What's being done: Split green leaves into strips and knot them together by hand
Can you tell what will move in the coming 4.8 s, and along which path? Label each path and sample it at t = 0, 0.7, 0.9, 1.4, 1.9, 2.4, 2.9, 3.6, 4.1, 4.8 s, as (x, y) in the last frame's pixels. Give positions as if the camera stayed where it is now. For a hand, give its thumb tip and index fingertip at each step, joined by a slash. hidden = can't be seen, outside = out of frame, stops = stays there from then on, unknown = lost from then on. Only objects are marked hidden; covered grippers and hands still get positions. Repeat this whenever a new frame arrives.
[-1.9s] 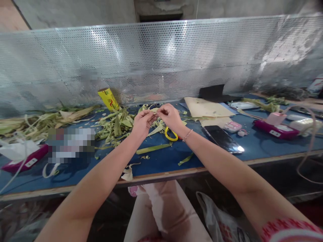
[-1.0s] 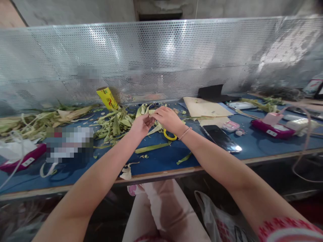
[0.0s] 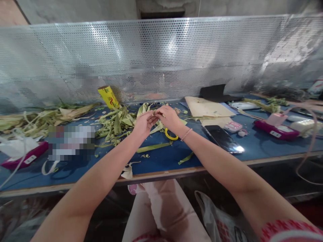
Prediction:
left hand: (154, 112)/(154, 113) (155, 111)/(154, 111) (153, 111)/(154, 111) (156, 112)/(153, 108) (157, 111)/(154, 111) (153, 112)/(150, 113) (154, 111)/(151, 114) (156, 118)/(155, 116) (156, 115)/(154, 113) (149, 109)/(147, 108)

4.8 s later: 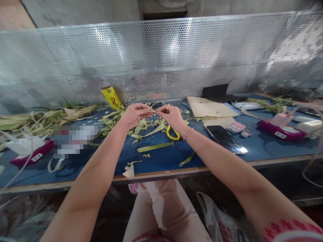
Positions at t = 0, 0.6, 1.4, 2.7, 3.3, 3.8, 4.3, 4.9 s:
small knotted leaf piece: (153, 110) (165, 105) (160, 109) (160, 113) (158, 110) stops
left hand: (151, 109)/(149, 108) (144, 128)/(143, 124) (150, 121)/(151, 117) (152, 129)/(147, 125) (159, 119)/(155, 116) (162, 122)/(160, 114) (162, 119)/(158, 115) (162, 116)/(161, 117)
right hand: (156, 112)/(156, 113) (166, 106)/(168, 105) (161, 110)/(163, 108) (162, 114)/(162, 112) (160, 111)/(160, 109) (159, 110)/(159, 109) (157, 111)/(159, 111) (160, 109)/(160, 109)

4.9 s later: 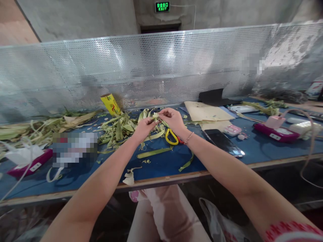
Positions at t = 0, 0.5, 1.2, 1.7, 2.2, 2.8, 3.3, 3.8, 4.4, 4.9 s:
small knotted leaf piece: (156, 116) (154, 118) (155, 117) (156, 117) (156, 118) (157, 118) (158, 123) stops
pale green leaf strip: (155, 136) (157, 137) (158, 138) (158, 139) (158, 141) stops
left hand: (161, 122)/(160, 123) (161, 122)/(158, 120) (158, 119)/(156, 119) (158, 117)/(154, 118) (158, 118)/(156, 119) (159, 121)/(157, 123) (159, 121)/(158, 123) (155, 117)/(157, 119) (160, 122)/(158, 123) (161, 123)/(159, 123)
right hand: (158, 115)/(158, 115) (160, 117)/(157, 118) (159, 116)/(157, 115) (158, 118)/(161, 113) (158, 119)/(160, 115) (157, 119)/(154, 117) (160, 120)/(159, 122) (161, 117)/(160, 120) (159, 119)/(160, 119) (159, 120)/(163, 124)

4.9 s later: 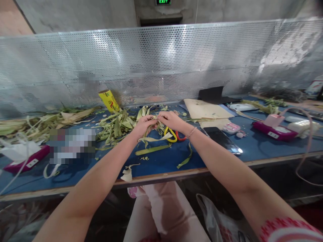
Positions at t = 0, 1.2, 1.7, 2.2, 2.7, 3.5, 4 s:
pale green leaf strip: (156, 139) (157, 135) (159, 133) (158, 127) (159, 132) (159, 126) (159, 128)
left hand: (159, 120)/(157, 120) (156, 118)/(156, 117) (159, 114)/(159, 118) (157, 118)/(157, 119) (159, 114)/(156, 117) (156, 116)/(156, 114) (158, 119)/(159, 115)

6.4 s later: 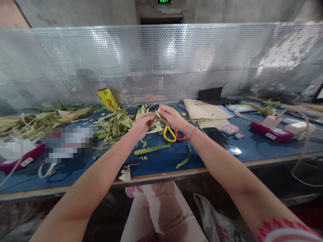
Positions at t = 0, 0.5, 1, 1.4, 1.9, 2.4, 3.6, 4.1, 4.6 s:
small knotted leaf piece: (157, 114) (157, 115) (157, 116) (157, 117) (156, 115) (155, 113) (143, 114) (150, 118) (149, 115)
left hand: (156, 116)/(155, 117) (161, 120)/(154, 117) (160, 118)/(157, 117) (160, 119)/(154, 117) (160, 118)/(158, 117) (154, 115)/(151, 117) (145, 114)/(142, 116) (151, 117)/(149, 118) (150, 115)/(148, 117)

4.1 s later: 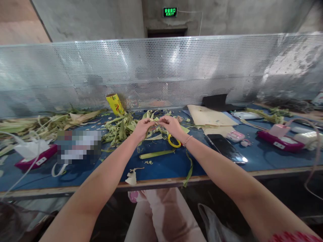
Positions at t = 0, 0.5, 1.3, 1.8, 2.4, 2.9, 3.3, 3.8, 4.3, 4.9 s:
thin green leaf strip: (158, 126) (158, 123) (161, 125) (160, 126) (160, 127) (154, 133) (153, 135) (152, 134) (152, 130) (152, 130)
left hand: (157, 122)/(155, 123) (156, 120)/(154, 122) (162, 121)/(159, 123) (161, 122)/(161, 122) (162, 124)/(160, 123) (164, 122)/(162, 123) (163, 121)/(160, 121) (162, 119)/(160, 121) (159, 115)/(156, 117) (162, 118)/(158, 119)

